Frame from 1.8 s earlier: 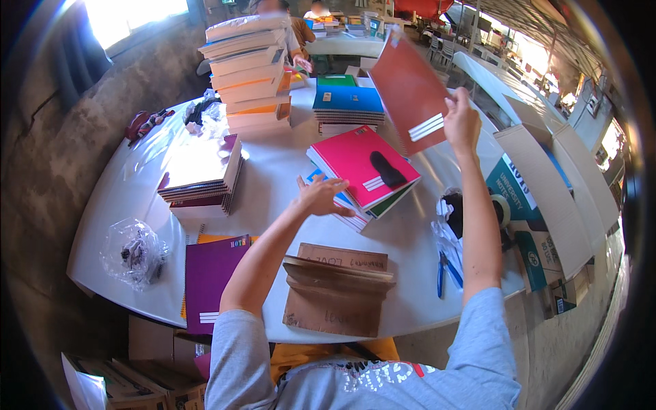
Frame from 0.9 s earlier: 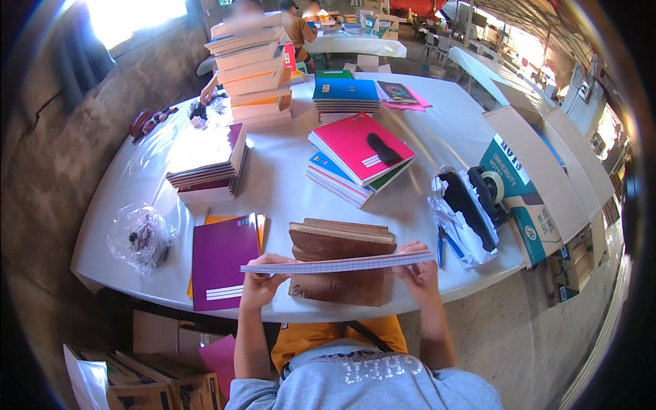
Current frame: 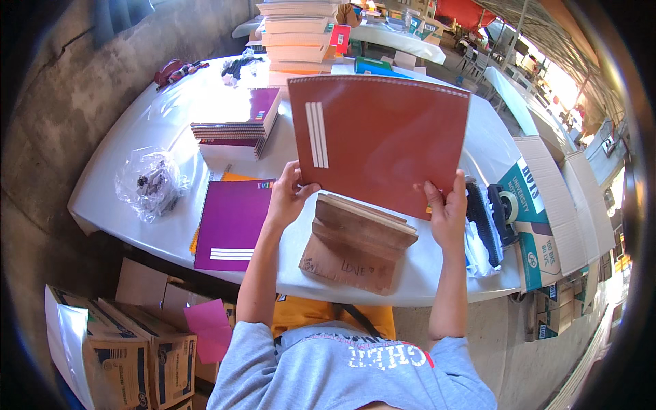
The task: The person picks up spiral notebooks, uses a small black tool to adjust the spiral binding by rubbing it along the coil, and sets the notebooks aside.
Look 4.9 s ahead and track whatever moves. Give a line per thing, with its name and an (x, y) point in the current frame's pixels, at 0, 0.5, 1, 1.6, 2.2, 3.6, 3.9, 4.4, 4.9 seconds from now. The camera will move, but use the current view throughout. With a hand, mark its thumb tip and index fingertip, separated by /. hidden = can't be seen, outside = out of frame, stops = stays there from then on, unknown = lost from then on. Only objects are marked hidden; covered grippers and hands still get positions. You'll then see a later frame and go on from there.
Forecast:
brown notebook: (379, 141) (346, 175) (353, 202) (355, 193) (356, 192) (355, 200) (361, 202) (350, 202) (345, 199)
black spiral coil: hidden hidden hidden hidden hidden (455, 223) (456, 226) (450, 234) (442, 237)
left hand: (316, 186)/(308, 166) (311, 211)/(299, 200) (297, 222)/(288, 206) (436, 219)/(421, 194) (432, 215)/(415, 201) (431, 228)/(414, 215) (418, 220)/(396, 203) (412, 225)/(391, 211) (411, 235)/(392, 218)
right hand: (431, 183)/(440, 171) (401, 202)/(410, 182) (471, 210)/(475, 199) (480, 203)/(481, 204) (481, 192)/(479, 175) (444, 228)/(442, 216) (442, 235)/(437, 201) (429, 171)/(420, 162) (406, 144)/(419, 133)

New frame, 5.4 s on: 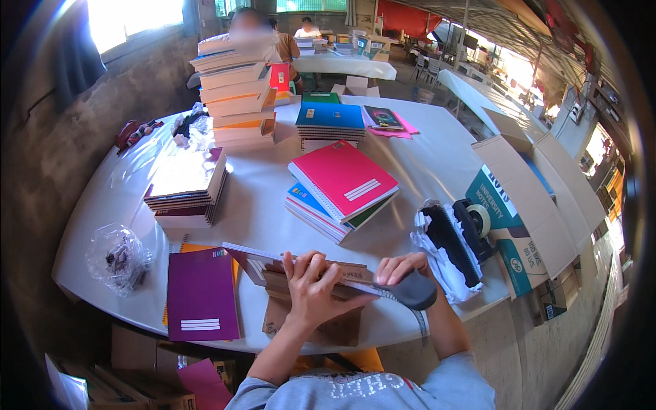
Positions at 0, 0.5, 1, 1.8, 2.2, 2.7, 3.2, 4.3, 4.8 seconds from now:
brown notebook: (292, 271) (295, 279) (297, 280) (298, 281) (302, 279) (306, 280) (314, 276) (326, 277) (322, 277)
small black tool: (412, 290) (414, 310) (404, 315) (389, 330) (398, 294) (365, 303) (357, 292) (350, 235) (308, 240)
black spiral coil: (408, 304) (403, 327) (420, 337) (413, 338) (403, 323) (396, 318) (395, 311) (375, 286) (353, 277)
left hand: (370, 294)/(337, 278) (365, 312)/(336, 294) (369, 307)/(338, 291) (366, 313)/(333, 292) (365, 310)/(333, 258) (331, 287)/(299, 259) (333, 280)/(298, 261) (317, 262)/(279, 232) (300, 261)/(259, 222)
right hand: (408, 288)/(394, 286) (403, 303)/(388, 305) (395, 307)/(393, 299) (387, 303)/(382, 300) (381, 281)/(374, 277) (372, 276)/(365, 266) (360, 271)/(351, 262) (343, 241)/(334, 230) (315, 235)/(307, 225)

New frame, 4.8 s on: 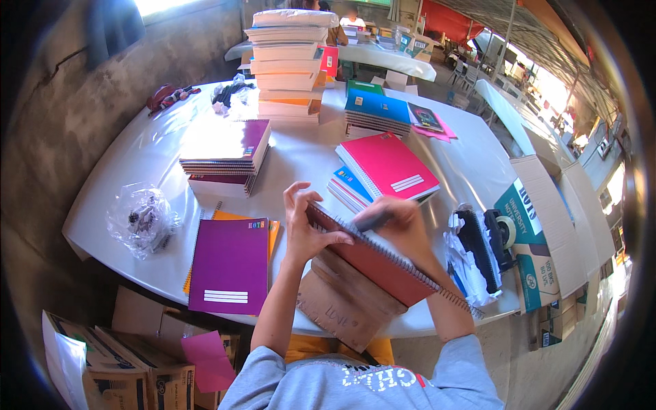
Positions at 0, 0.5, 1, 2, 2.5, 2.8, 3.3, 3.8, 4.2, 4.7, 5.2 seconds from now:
brown notebook: (371, 259) (364, 265) (366, 259) (379, 222) (380, 233) (369, 248) (338, 260) (223, 234) (238, 265) stops
pink notebook: (388, 167) (388, 167) (388, 167) (388, 167) (388, 167) (388, 167) (388, 167) (388, 167) (388, 167) (388, 167) (402, 163)
small black tool: (371, 220) (325, 226) (366, 156) hidden hidden (402, 180) stops
black spiral coil: (402, 263) (388, 272) (375, 247) (319, 233) (325, 235) (326, 238) (299, 257) (238, 261) (202, 261) stops
left hand: (351, 241)/(315, 196) (350, 244)/(306, 193) (346, 237)/(304, 195) (288, 162)/(300, 160) (292, 179)/(305, 173) (298, 183)/(305, 174) (264, 203)/(268, 206) (136, 265)/(121, 259) (214, 289)/(203, 270) (370, 213)/(366, 190) (381, 230)/(379, 190)
right hand: (371, 216)/(365, 206) (347, 220)/(337, 206) (381, 168)/(379, 159) (430, 212)/(444, 174) (427, 238)/(446, 202) (421, 259)/(435, 230) (388, 292)/(397, 260) (281, 236)/(267, 230) (347, 252)/(333, 241) (440, 164)/(448, 162) (424, 173)/(429, 173)

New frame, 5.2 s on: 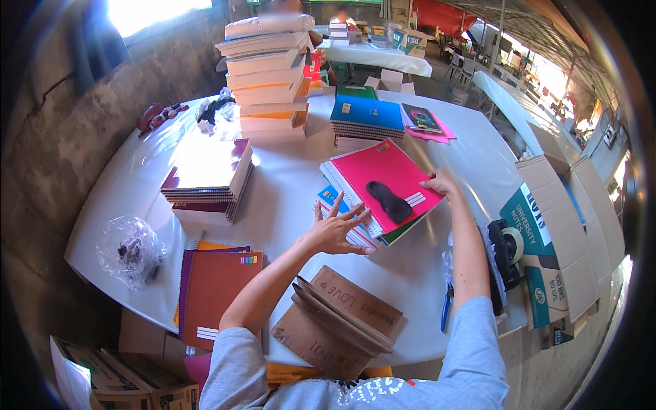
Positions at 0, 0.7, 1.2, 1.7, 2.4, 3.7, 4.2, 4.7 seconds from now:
pink notebook: (384, 186) (380, 179) (400, 181) (396, 189) (431, 135) (389, 342) (378, 325) (392, 259)
left hand: (368, 256)/(367, 211) (368, 262)/(367, 210) (366, 262)/(366, 212) (361, 254)/(367, 216) (362, 249)/(359, 210) (309, 315)/(303, 293) (336, 317)/(331, 303) (314, 264)/(310, 243)
right hand: (418, 184)/(423, 182) (420, 175)/(425, 168) (434, 179)/(436, 174) (434, 193)/(435, 182) (461, 141)/(462, 128) (426, 351)/(442, 328) (395, 340)/(410, 325) (442, 293)/(465, 267)

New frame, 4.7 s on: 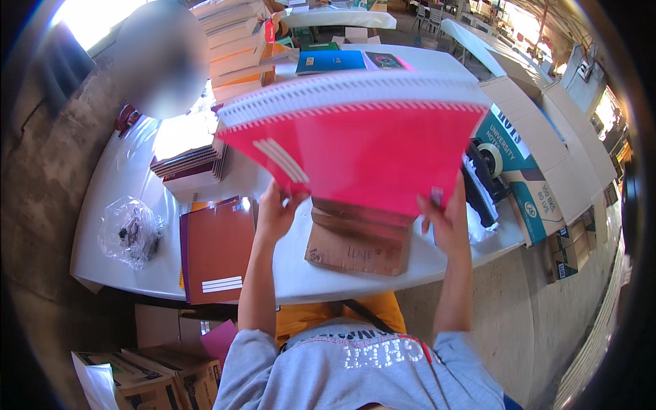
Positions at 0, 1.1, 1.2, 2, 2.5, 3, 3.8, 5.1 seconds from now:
pink notebook: (357, 149) (356, 186) (358, 186) (345, 183) (346, 189) (353, 187) (348, 192) (345, 186)
left hand: (299, 195)/(292, 175) (305, 215)/(303, 203) (306, 215)/(304, 202) (426, 209)/(404, 182) (421, 205)/(410, 194) (425, 205)/(410, 197) (423, 209)/(405, 203) (429, 209)/(407, 190)
right hand: (422, 193)/(439, 165) (389, 214)/(396, 193) (385, 216)/(394, 195) (441, 173)/(447, 161) (469, 157)/(464, 140) (469, 172)/(479, 154) (466, 246)/(466, 238) (451, 177)/(452, 172)

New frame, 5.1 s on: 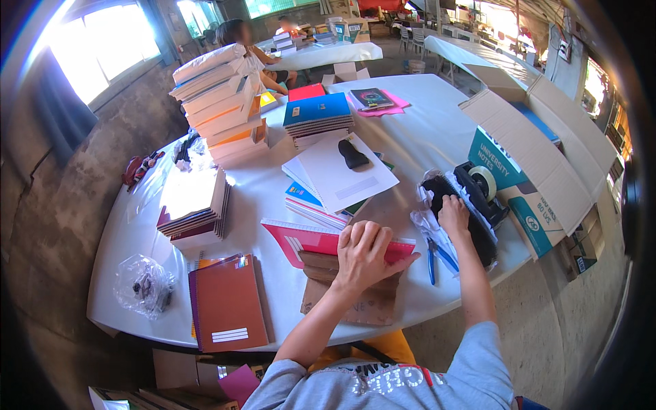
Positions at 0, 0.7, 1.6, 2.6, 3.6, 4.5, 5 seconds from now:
pink notebook: (328, 244) (331, 247) (330, 245) (329, 245) (319, 262) (329, 254) (328, 258)
small black tool: (353, 154) (353, 154) (353, 154) (353, 154) (347, 151) (437, 269) (421, 286)
black spiral coil: (449, 205) (465, 197) (435, 252) (431, 249) (417, 290) (431, 290) (437, 310)
left hand: (414, 254)/(389, 240) (411, 258)/(388, 248) (415, 256)/(388, 245) (399, 253)/(370, 237) (388, 282)/(363, 268) (396, 280)/(366, 259) (386, 285)/(358, 262)
right hand: (445, 208)/(446, 203) (463, 199)/(452, 178) (432, 251)/(419, 248) (418, 244)/(419, 236) (351, 165)/(361, 141) (420, 271)/(417, 269) (406, 278)/(403, 274)

